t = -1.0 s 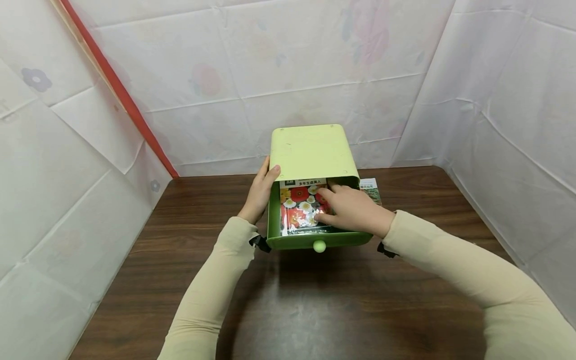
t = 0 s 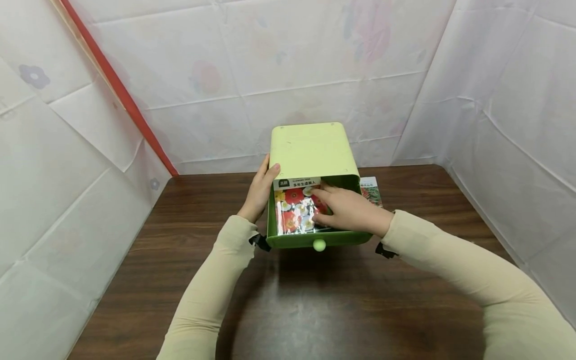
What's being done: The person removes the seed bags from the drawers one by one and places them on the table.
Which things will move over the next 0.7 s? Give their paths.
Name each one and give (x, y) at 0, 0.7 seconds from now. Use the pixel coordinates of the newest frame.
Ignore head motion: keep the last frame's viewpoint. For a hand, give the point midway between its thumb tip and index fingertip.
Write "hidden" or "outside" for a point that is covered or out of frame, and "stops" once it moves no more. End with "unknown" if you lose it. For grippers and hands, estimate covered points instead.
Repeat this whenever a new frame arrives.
right hand: (303, 204) (311, 190)

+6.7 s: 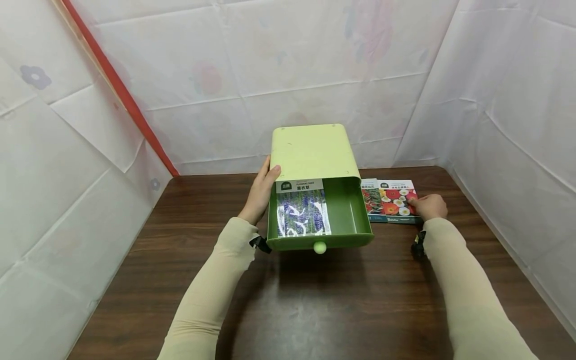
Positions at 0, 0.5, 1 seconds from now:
right hand: (408, 203) (409, 204) (394, 173)

